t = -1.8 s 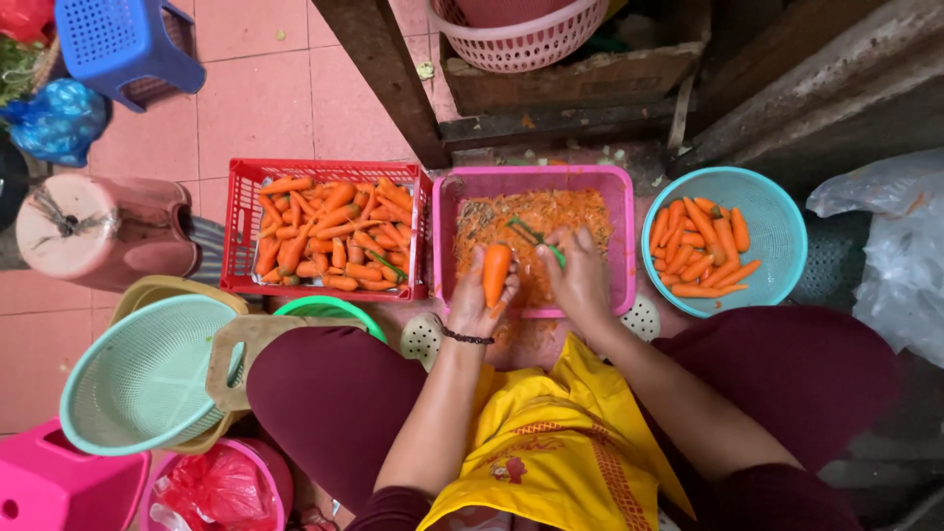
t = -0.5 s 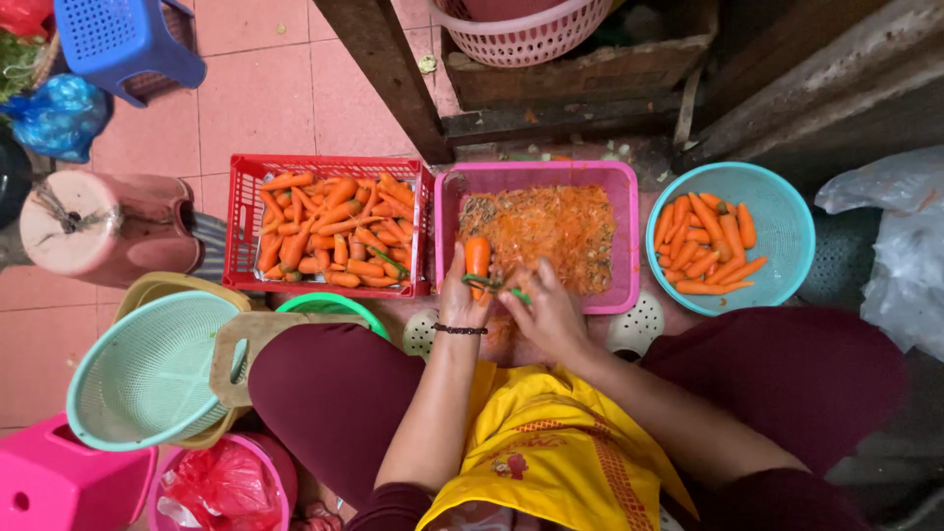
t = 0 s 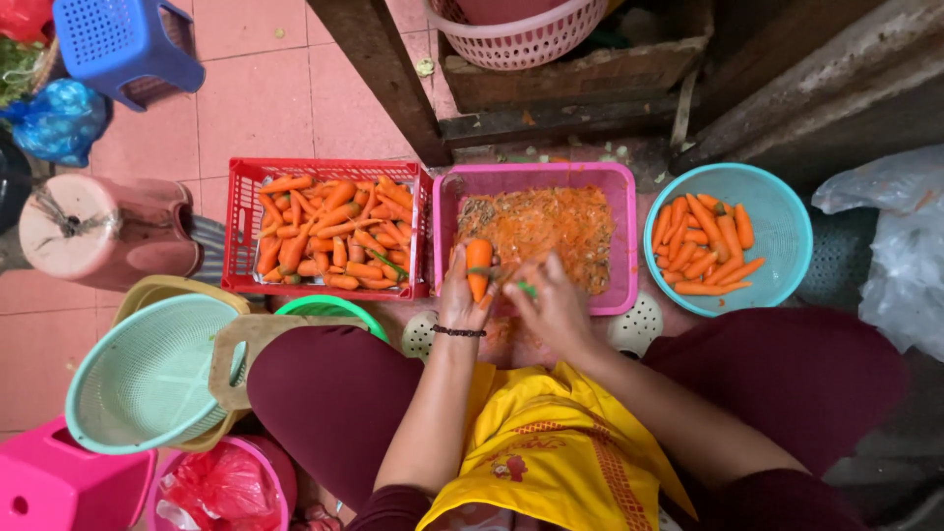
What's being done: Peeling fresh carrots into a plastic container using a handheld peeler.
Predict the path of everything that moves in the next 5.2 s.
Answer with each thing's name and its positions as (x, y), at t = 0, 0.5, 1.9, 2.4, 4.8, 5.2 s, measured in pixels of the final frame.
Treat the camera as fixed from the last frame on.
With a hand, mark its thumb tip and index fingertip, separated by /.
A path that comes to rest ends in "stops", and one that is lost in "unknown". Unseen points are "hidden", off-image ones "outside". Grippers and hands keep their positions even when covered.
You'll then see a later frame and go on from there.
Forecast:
green-handled peeler: (504, 279) (517, 265) (547, 232) (548, 232) (523, 232) (516, 226)
short thick carrot: (478, 267) (481, 272) (510, 264) (495, 256) hidden hidden
left hand: (457, 246)/(471, 242) (464, 245)/(478, 242) (493, 257)/(505, 249) (481, 254)/(491, 243) (371, 233)/(367, 235) (437, 250)/(448, 242)
right hand: (509, 284)/(519, 278) (518, 269)/(526, 264) (546, 245)/(553, 239) (543, 257)/(560, 244) (525, 251)/(537, 236) (503, 237)/(509, 242)

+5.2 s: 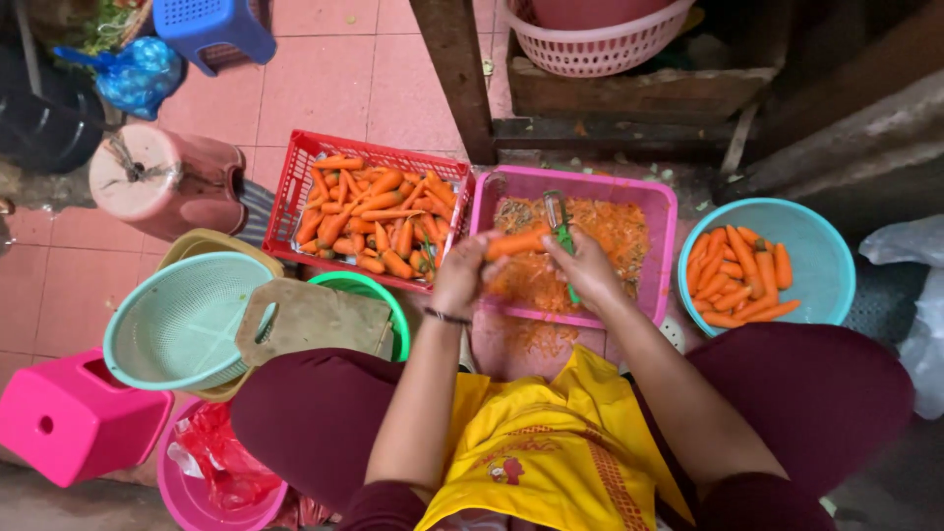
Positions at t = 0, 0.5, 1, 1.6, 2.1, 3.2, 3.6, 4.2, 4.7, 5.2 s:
green-handled peeler: (562, 229) (581, 238) (591, 231) (545, 264) (545, 264) (594, 225) (562, 249) (554, 257) (560, 249) (567, 239)
long orange carrot: (518, 242) (530, 255) (546, 264) (530, 260) (536, 253) (554, 269) (543, 271) stops
left hand: (481, 239)/(493, 234) (531, 272)/(539, 259) (537, 284)/(538, 260) (532, 276)/(529, 252) (530, 273)/(530, 253) (537, 283)/(546, 264) (528, 276)/(539, 257) (541, 285)/(539, 259) (530, 278)/(539, 259) (524, 276)/(536, 258)
right hand: (548, 237)/(552, 244) (569, 249)/(573, 259) (589, 247)/(594, 249) (561, 270)/(568, 272) (560, 279)/(564, 278) (597, 248)/(600, 249) (576, 271)/(581, 267) (569, 276)/(572, 275) (578, 267)/(580, 262) (581, 259)/(584, 259)

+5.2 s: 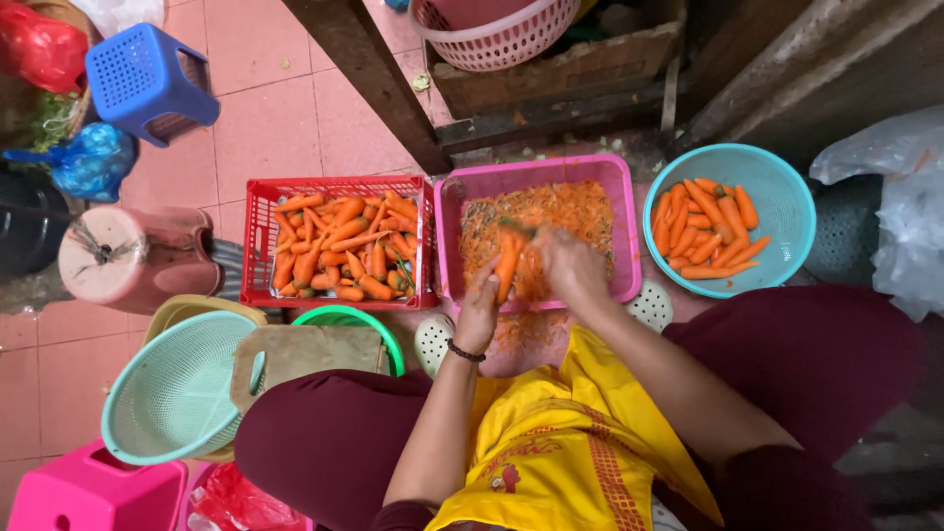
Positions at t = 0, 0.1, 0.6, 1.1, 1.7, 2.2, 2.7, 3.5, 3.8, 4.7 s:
green-handled peeler: (525, 230) (544, 214) (534, 230) (513, 252) (518, 241) (523, 232) (531, 222) (517, 240) (518, 241) (529, 226)

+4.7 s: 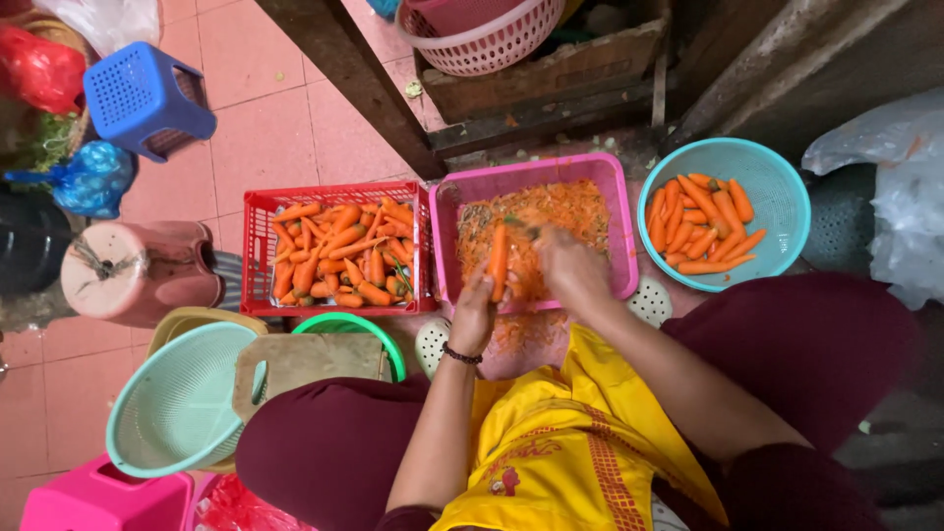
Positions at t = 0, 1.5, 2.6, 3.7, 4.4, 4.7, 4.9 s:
green-handled peeler: (527, 229) (500, 270) (524, 226) (533, 241) (529, 245) (517, 238) (519, 245)
long orange carrot: (499, 260) (495, 257) (500, 269) (516, 278) (501, 258) (503, 264) (496, 265)
left hand: (490, 277)/(496, 254) (493, 279)/(495, 261) (484, 277)/(491, 255) (509, 286)/(506, 262) (499, 284)/(502, 267) (493, 282)/(501, 262) (489, 280)/(505, 272)
right hand: (540, 247)/(548, 248) (525, 271)/(527, 270) (539, 244)/(542, 240) (532, 260)/(538, 249) (525, 261)/(536, 247) (537, 254)/(534, 247) (538, 262)/(539, 253)

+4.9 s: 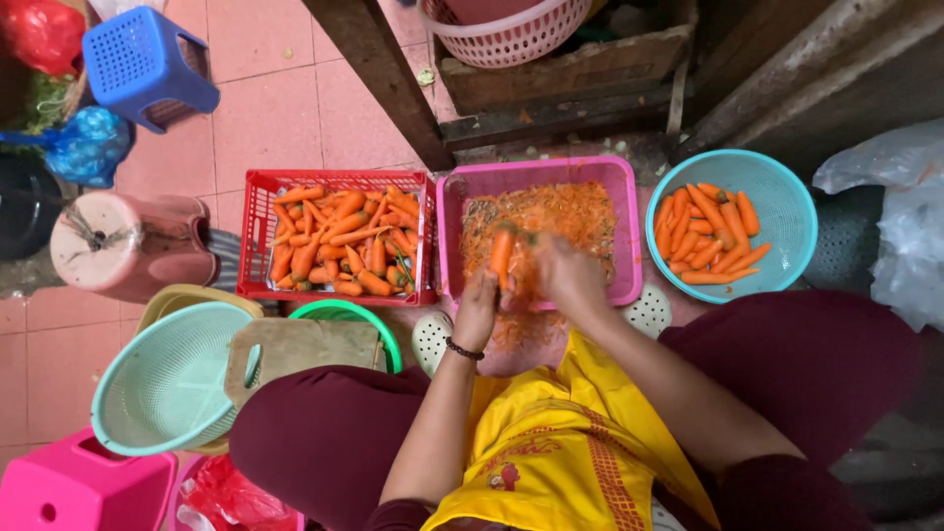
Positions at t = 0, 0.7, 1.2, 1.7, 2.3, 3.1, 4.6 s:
green-handled peeler: (525, 237) (528, 231) (529, 228) (535, 222) (528, 248) (538, 227) (515, 261)
left hand: (494, 272)/(510, 264) (501, 277)/(513, 263) (491, 275)/(503, 254) (489, 276)/(502, 256) (518, 286)/(503, 265) (507, 284)/(501, 258) (496, 279)/(501, 253)

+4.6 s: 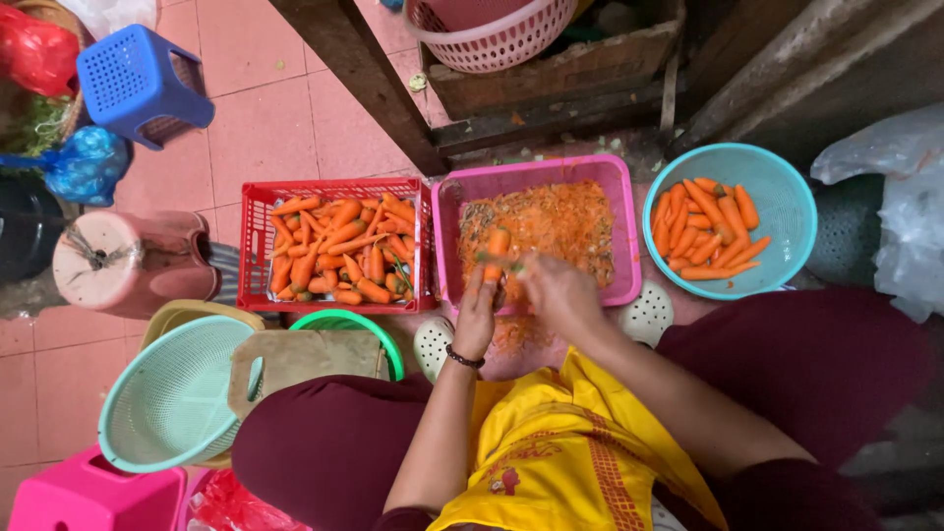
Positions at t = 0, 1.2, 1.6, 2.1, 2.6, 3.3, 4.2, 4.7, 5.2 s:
green-handled peeler: (506, 265) (535, 222) (523, 232) (524, 233) (503, 266) (537, 220) (514, 253) (499, 268) (505, 258)
right hand: (527, 269)/(536, 266) (548, 242)/(549, 229) (536, 247)/(540, 238) (535, 247)/(542, 237) (522, 269)/(529, 263) (541, 239)/(545, 229) (523, 264)/(529, 255) (525, 271)/(531, 269) (525, 270)/(529, 264)

